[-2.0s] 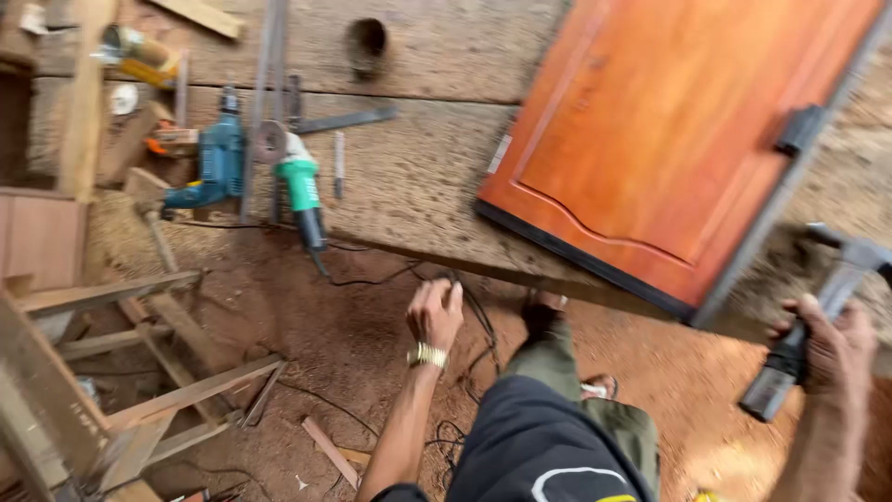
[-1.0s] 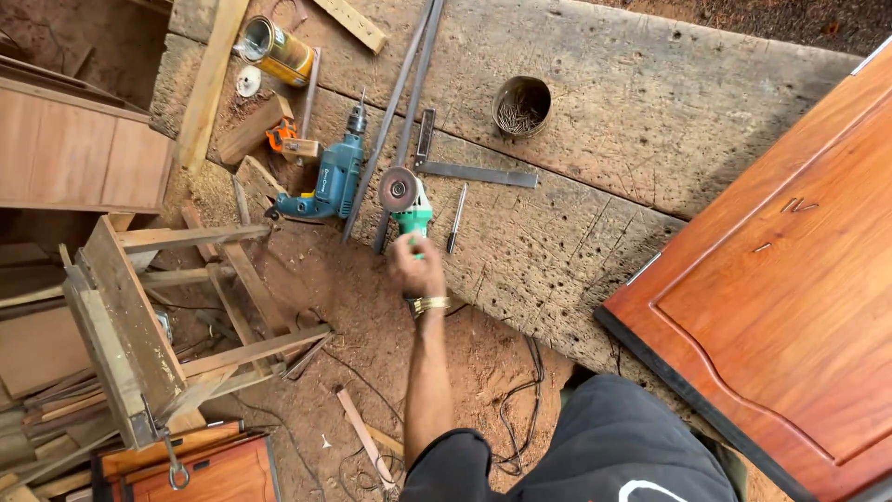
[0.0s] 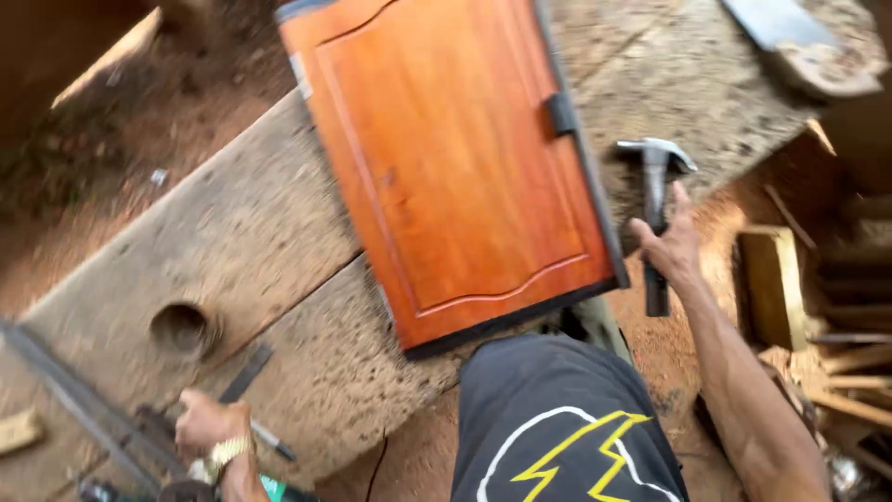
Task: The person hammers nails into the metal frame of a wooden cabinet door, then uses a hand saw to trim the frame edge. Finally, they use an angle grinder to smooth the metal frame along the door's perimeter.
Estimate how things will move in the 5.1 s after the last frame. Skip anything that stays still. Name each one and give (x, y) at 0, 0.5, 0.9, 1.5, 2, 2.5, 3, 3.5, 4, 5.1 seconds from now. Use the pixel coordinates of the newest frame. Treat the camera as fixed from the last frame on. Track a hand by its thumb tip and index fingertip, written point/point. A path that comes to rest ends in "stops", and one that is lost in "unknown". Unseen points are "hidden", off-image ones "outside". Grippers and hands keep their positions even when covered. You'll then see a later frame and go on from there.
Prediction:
claw hammer: (655, 209) (677, 261) (707, 352) (693, 345) (713, 298) (737, 301) (741, 238) (738, 225) (846, 242) (717, 242)
small metal nail punch: hidden (423, 227) (598, 195) (677, 178) (666, 180) (658, 181) (656, 184) (653, 187) (651, 190) (651, 178)
left hand: (239, 403)/(206, 400) (425, 214)/(412, 195) (607, 198)/(610, 190) (675, 192)/(691, 175) (664, 188)/(675, 181) (658, 190)/(664, 180) (647, 189)/(667, 177) (644, 188)/(669, 178) (633, 186)/(658, 179) (648, 185)/(656, 175)
right hand: (638, 220)/(675, 189) (658, 278)/(673, 261) (684, 365)/(701, 363) (677, 354)/(685, 359) (698, 315)/(720, 300) (716, 317)/(746, 290) (723, 273)/(761, 232) (718, 262)/(755, 220) (793, 266)/(848, 224) (709, 278)/(733, 241)

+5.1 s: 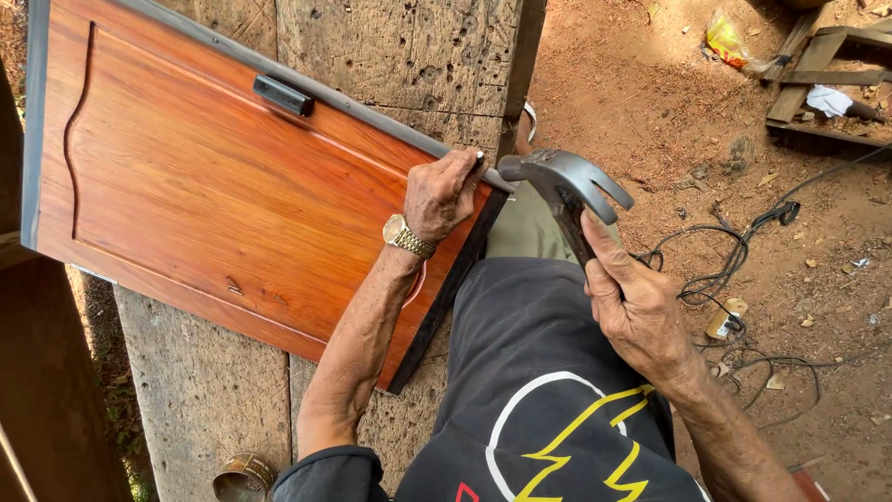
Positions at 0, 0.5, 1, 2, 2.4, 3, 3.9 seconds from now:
claw hammer: (574, 223) (614, 234) (692, 236) (551, 199) (624, 220) (621, 246) (550, 203)
small metal nail punch: (478, 159) (487, 171) (466, 158) (455, 155) (451, 154) (477, 166) (331, 114)
left hand: (482, 167)/(480, 154) (474, 179)/(480, 159) (473, 169)/(473, 158) (473, 182)/(479, 164) (468, 154)/(463, 146) (465, 172)/(472, 154) (344, 114)/(335, 106)
right hand: (589, 271)/(589, 215) (605, 280)/(608, 230) (660, 291)/(690, 235) (580, 250)/(574, 217) (626, 266)/(646, 209) (616, 294)/(630, 251) (564, 237)/(561, 189)

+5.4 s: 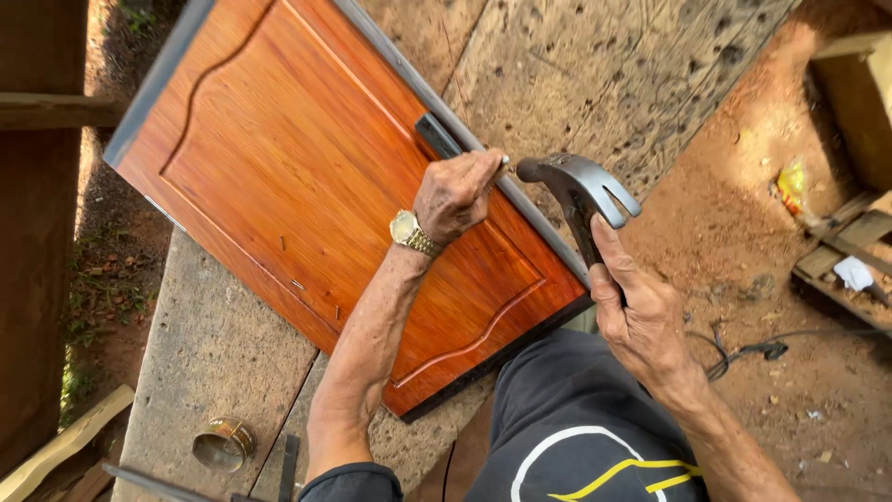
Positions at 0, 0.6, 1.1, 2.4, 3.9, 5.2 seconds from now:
claw hammer: (585, 230) (658, 242) (585, 223) (588, 222) (578, 222) (644, 248)
small metal nail punch: (500, 165) (488, 148) (492, 156) (486, 149) (475, 150) (259, 307)
left hand: (480, 174)/(500, 153) (492, 165)/(489, 156) (476, 166)/(492, 149) (476, 159)/(484, 141) (481, 155)/(478, 140) (276, 298)/(278, 300)
right hand: (598, 274)/(602, 222) (647, 296)/(669, 241) (593, 266)/(600, 210) (596, 253)/(600, 201) (590, 256)/(594, 202) (610, 287)/(648, 265)

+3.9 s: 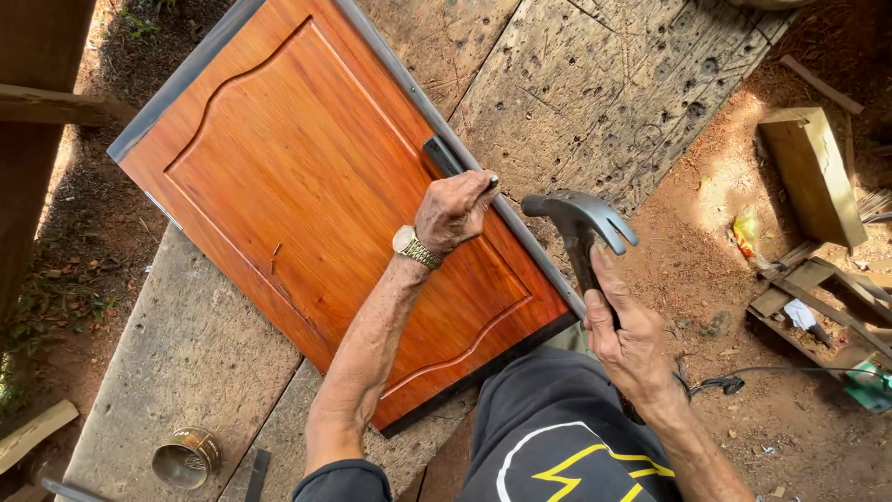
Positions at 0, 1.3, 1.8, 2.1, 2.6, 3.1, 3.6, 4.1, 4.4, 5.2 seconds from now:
claw hammer: (583, 265) (634, 295) (625, 316) (640, 311) (643, 285) (672, 265) (588, 102) (554, 141) (555, 137) (498, 133)
orange wooden cabinet door: (346, 209) (365, 210) (388, 241) (388, 249) (386, 258) (335, 235) stops
small metal nail punch: (491, 185) (251, 311) (326, 380) (334, 388) (347, 400) (352, 116) (392, 96) (387, 96) (389, 97) (405, 99)
left hand: (495, 191)/(495, 177) (271, 304)/(271, 306) (337, 377)/(341, 384) (356, 392)/(363, 396) (360, 404)/(360, 406) (363, 115)/(361, 102) (401, 93)/(395, 88) (398, 93)/(387, 83) (398, 95)/(388, 85) (397, 107)/(395, 82)
right hand: (590, 298)/(599, 249) (600, 328)/(636, 312) (603, 357)/(636, 335) (625, 352)/(643, 333) (634, 319)/(657, 296) (646, 296)/(673, 292) (575, 166)/(572, 114) (544, 178)/(553, 171) (555, 162)/(556, 112) (528, 159)/(502, 107)

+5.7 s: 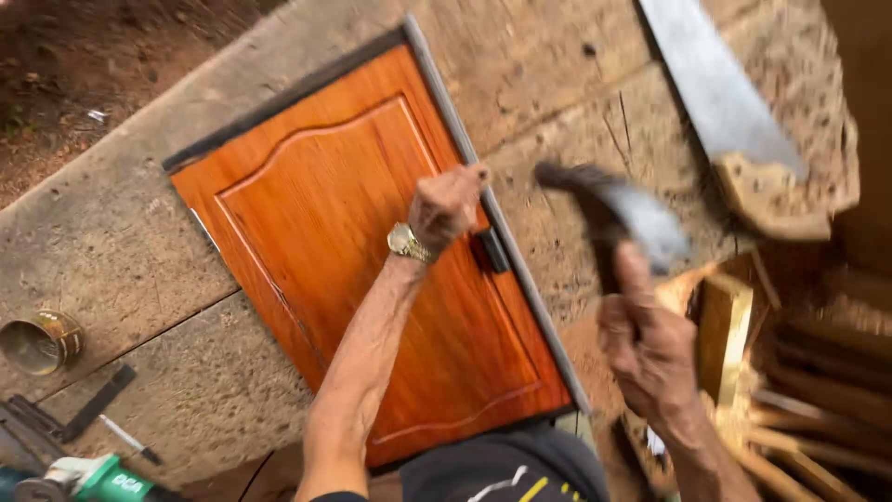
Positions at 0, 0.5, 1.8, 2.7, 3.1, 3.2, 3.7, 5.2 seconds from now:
claw hammer: (610, 258) (583, 288) (572, 287) (591, 252) (545, 208) (541, 202) (524, 174) (525, 97)
small metal nail punch: (481, 176) (472, 175) (473, 177) (363, 62) (374, 35) (374, 41) (377, 39) (369, 20)
left hand: (477, 179)/(481, 172) (478, 177)/(475, 163) (479, 179)/(473, 166) (381, 64)/(383, 66) (385, 37)/(377, 29) (385, 40)/(375, 29) (389, 45)/(375, 28) (381, 41)/(373, 34)
right hand: (604, 310)/(614, 265) (582, 312)/(596, 261) (571, 300)/(586, 252) (590, 267)/(605, 218) (545, 226)/(556, 173) (538, 216)/(552, 163) (524, 197)/(535, 140) (518, 148)/(523, 75)

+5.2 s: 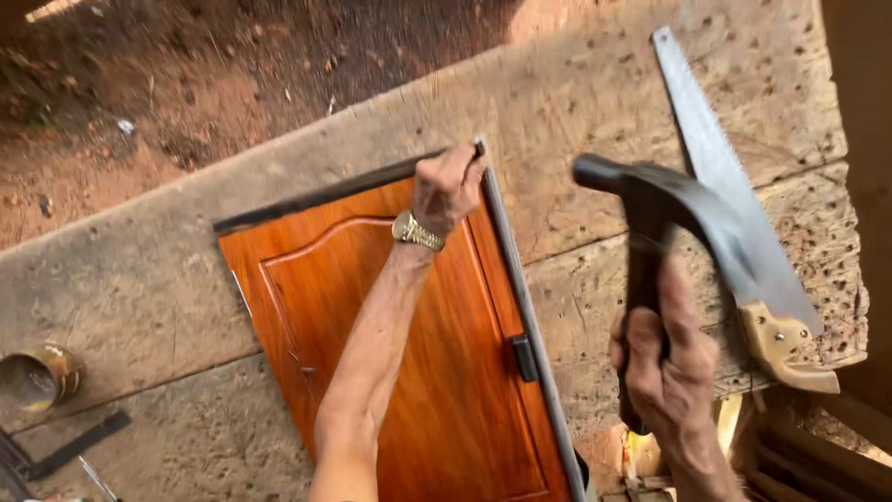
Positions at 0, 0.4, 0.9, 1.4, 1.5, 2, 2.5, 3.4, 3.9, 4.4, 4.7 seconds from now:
claw hammer: (645, 279) (601, 296) (574, 265) (577, 264) (639, 270) (600, 382) (581, 400) (617, 355) (610, 334) (591, 296) (612, 264)
small metal nail punch: (478, 149) (480, 161) (488, 167) (483, 179) (456, 128) (432, 131) (485, 164) (516, 166) (519, 168) stops
left hand: (484, 168)/(479, 162) (489, 166)/(480, 151) (481, 172)/(483, 156) (476, 175)/(479, 162) (470, 146)/(466, 145) (438, 130)/(430, 142) (493, 162)/(489, 153) (524, 169)/(522, 160) stops
right hand: (628, 319)/(649, 263) (597, 317)/(619, 264) (570, 285)/(586, 228) (589, 285)/(593, 228) (612, 315)/(645, 256) (563, 395)/(588, 390) (552, 415)/(574, 414) (594, 368)/(606, 369) (603, 343)/(620, 308) (585, 313)/(612, 267) (606, 310)/(633, 257)

